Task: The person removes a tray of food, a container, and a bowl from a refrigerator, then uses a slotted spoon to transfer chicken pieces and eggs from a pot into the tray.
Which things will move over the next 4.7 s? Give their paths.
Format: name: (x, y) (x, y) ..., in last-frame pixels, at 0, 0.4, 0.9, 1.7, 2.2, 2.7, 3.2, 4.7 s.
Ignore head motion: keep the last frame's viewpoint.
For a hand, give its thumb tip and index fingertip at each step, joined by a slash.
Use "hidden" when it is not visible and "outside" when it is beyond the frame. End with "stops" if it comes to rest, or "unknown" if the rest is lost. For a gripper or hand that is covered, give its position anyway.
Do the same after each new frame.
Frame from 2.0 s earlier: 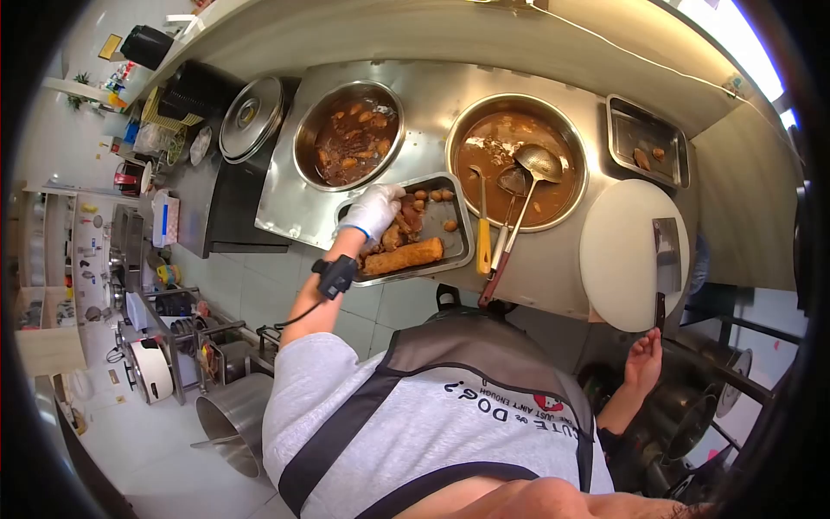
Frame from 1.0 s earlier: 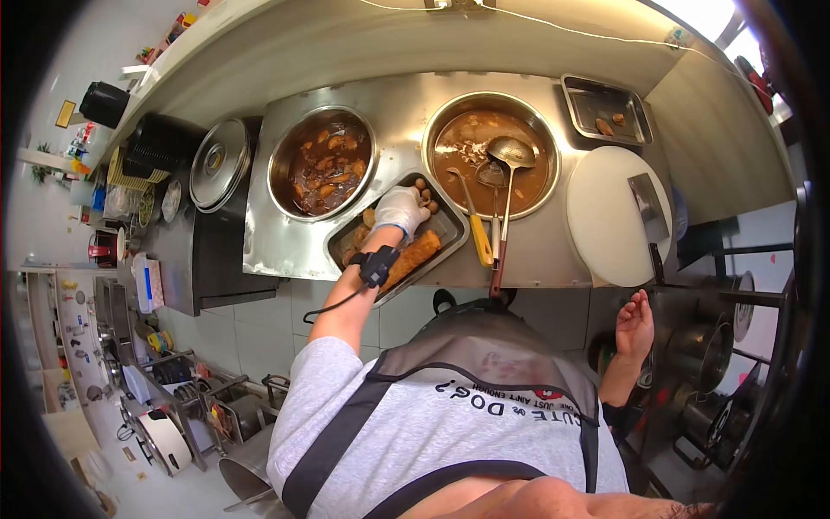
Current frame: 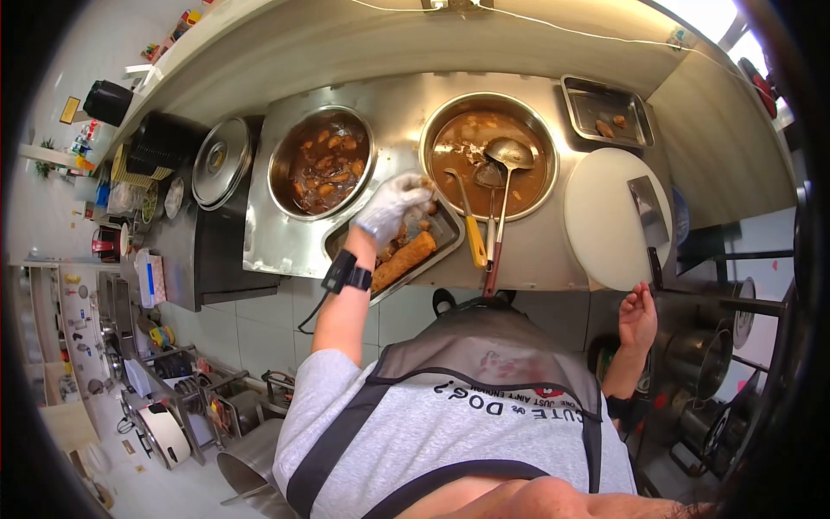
long golden meat roll: (403, 261) (403, 261) (403, 261) (403, 261) (399, 258) (392, 245) (354, 216) (474, 139)
small handful of braised meat: (423, 196) (457, 146) (466, 138) hidden hidden hidden hidden hidden
left hand: (432, 191)/(434, 189) (471, 156)/(466, 150) (480, 148)/(471, 142) (396, 261)/(392, 247) (414, 240)/(414, 236) (402, 229)/(399, 215) (341, 192)/(335, 174) (470, 138)/(475, 122)
right hand: (647, 291)/(642, 281) (651, 296)/(647, 286) (661, 300)/(657, 289) (610, 277)/(604, 269) (611, 290)/(605, 281) (618, 294)/(612, 286) (618, 294)/(612, 285) (641, 327)/(639, 319)

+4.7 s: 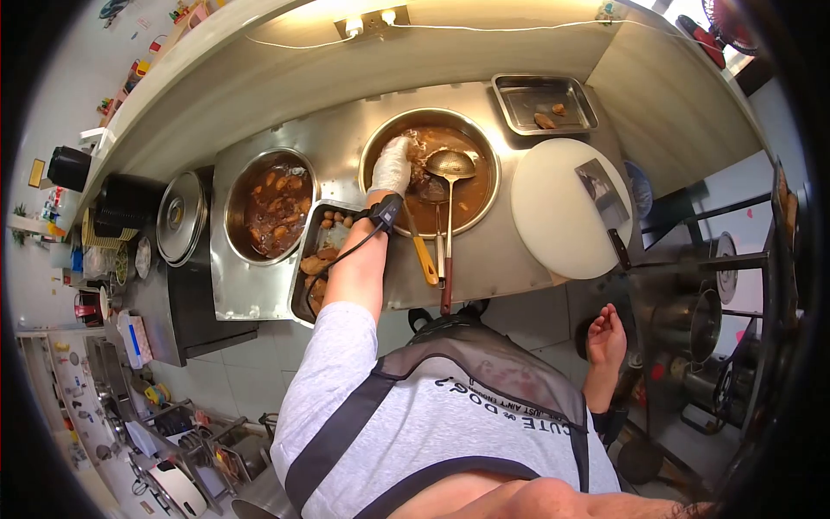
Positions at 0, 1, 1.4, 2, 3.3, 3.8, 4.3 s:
left hand: (405, 159)/(408, 141) (303, 284)/(306, 263) (310, 297)/(312, 290) (330, 310)/(320, 308) (338, 280)/(307, 285) (332, 280)/(293, 272) (324, 267)/(309, 244)
right hand: (613, 312)/(610, 304) (577, 280)/(569, 273) (564, 282)/(556, 274) (564, 299)/(556, 291) (553, 260)/(543, 255) (560, 249)/(551, 245) (554, 244)/(545, 240)

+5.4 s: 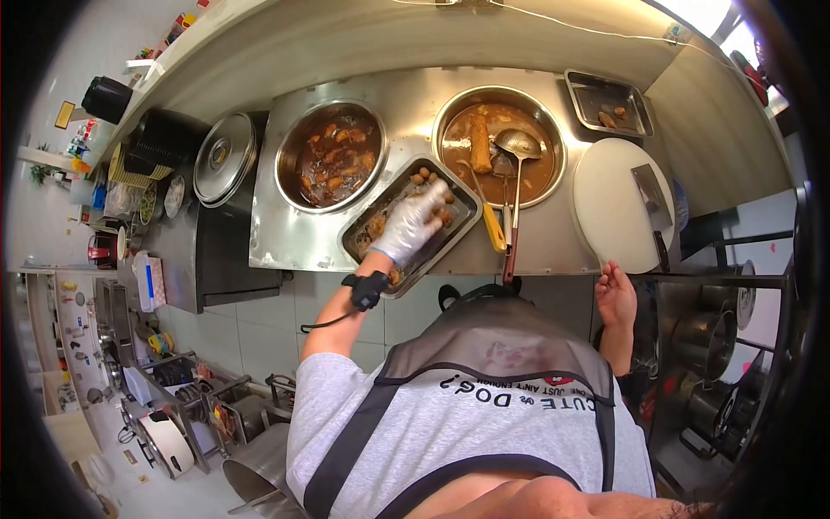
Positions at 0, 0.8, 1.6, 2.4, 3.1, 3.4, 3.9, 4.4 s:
bunch of chicken drumsticks: (428, 205) (404, 207) (557, 117) (603, 98) (600, 110) stops
handful of chicken drumsticks: hidden (396, 240) (396, 240) (396, 240) (379, 230) (381, 229) (410, 191) (587, 95)
left hand: (435, 213)/(443, 182) (410, 189)/(391, 170) (578, 86)/(580, 93) (618, 92)/(604, 76) (382, 227)/(378, 225) (377, 222)/(375, 214) (404, 167)/(418, 154) (596, 93)/(594, 84)
right hand: (618, 268)/(611, 261) (622, 279)/(617, 272) (647, 289)/(644, 284) (667, 289)/(663, 283) (606, 250)/(597, 245) (617, 268)/(609, 263) (629, 271)/(623, 265) (657, 300)/(653, 295)

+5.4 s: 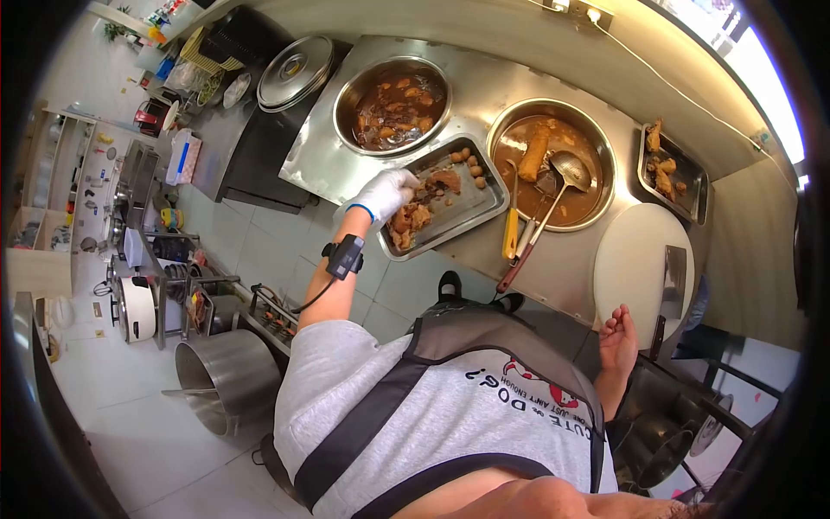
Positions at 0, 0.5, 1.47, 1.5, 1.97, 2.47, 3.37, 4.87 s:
handful of browned chicken pieces: (401, 223) (393, 214) (386, 199) (385, 198) (373, 183) (626, 157) (652, 157) (652, 157)
braised pork slices: (445, 180) (445, 180) (445, 180) (445, 180) (445, 180) (445, 180) (445, 180) (424, 150)
left hand: (408, 193)/(416, 184) (400, 229)/(409, 207) (394, 210)/(394, 188) (394, 209)/(394, 188) (383, 163)/(388, 161) (634, 147)/(633, 147) (420, 203)/(433, 180) (425, 157)/(429, 149)
right hand: (628, 314)/(623, 305) (594, 329)/(589, 321) (584, 322)/(580, 311) (585, 321)/(581, 311) (590, 324)/(587, 314) (626, 363)/(625, 356) (634, 320)/(630, 311) (590, 340)/(588, 332)

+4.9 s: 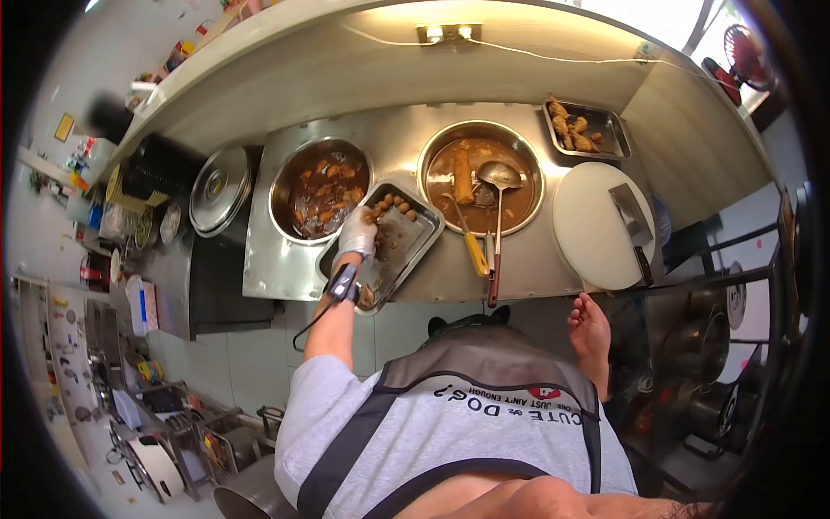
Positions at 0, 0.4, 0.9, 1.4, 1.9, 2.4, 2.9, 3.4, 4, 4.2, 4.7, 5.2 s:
braised pork slices: (367, 218) (430, 160) (477, 148) (486, 150) stops
handful of dark meat scraps: hidden hidden (346, 260) (346, 260) (343, 243) (366, 245) (361, 287) (395, 296) (368, 272) (358, 268) (347, 238) (398, 203)
left hand: (372, 224)/(371, 215) (440, 167)/(434, 160) (490, 150)/(475, 142) (354, 254)/(360, 248) (347, 253)/(354, 241) (369, 255)/(370, 248) (360, 287)/(364, 283) (396, 301)/(402, 294) (369, 275)/(374, 269) (363, 268)/(366, 257) (351, 236)/(350, 221) (405, 200)/(405, 189)
right hand: (589, 300)/(583, 295) (599, 299)/(593, 294) (634, 314)/(629, 308) (567, 272)/(557, 271) (383, 288)/(384, 298) (414, 276)/(419, 285) (419, 272)/(422, 279) (416, 267)/(418, 276) (412, 269)/(415, 279) stops

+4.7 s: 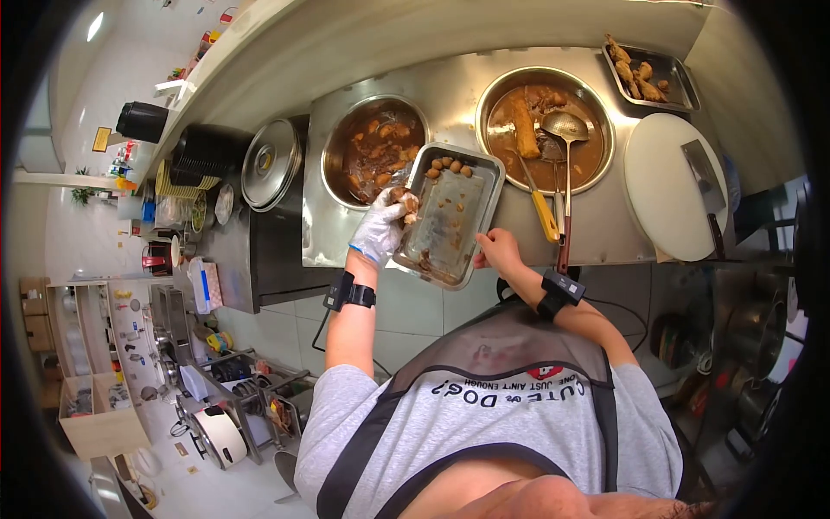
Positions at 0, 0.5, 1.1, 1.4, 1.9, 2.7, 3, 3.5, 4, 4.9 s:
large rectangular steel tray: (445, 214) (450, 215) (450, 214) (450, 214) (450, 214) (446, 216) (444, 216) (449, 214) (449, 214) (434, 201)
handful of dark meat scraps: (403, 204) (456, 163) (528, 103) (537, 103) (537, 103) (537, 103) (537, 103) (537, 103) hidden hidden
small bunch of leftover meat bits: (424, 261) (424, 261) (424, 260) (424, 259) (423, 259) (453, 205) (470, 211) (490, 135) (528, 101) hidden
left hand: (406, 203)/(404, 186) (462, 160)/(461, 148) (532, 122)/(535, 116) (517, 103)/(515, 103) (419, 259)/(420, 250) (447, 206)/(454, 198) (474, 218)/(477, 216) (495, 133)/(490, 127) (527, 119)/(531, 101) (479, 164)/(475, 159)
right hand: (477, 233)/(482, 244) (478, 239)/(482, 242) (521, 269)/(523, 260) (505, 278)/(502, 274) (480, 269)/(480, 273) (460, 262)/(461, 270) (458, 263)/(461, 272) (491, 285)/(488, 287) (542, 281)/(533, 281) (476, 236)/(476, 244)

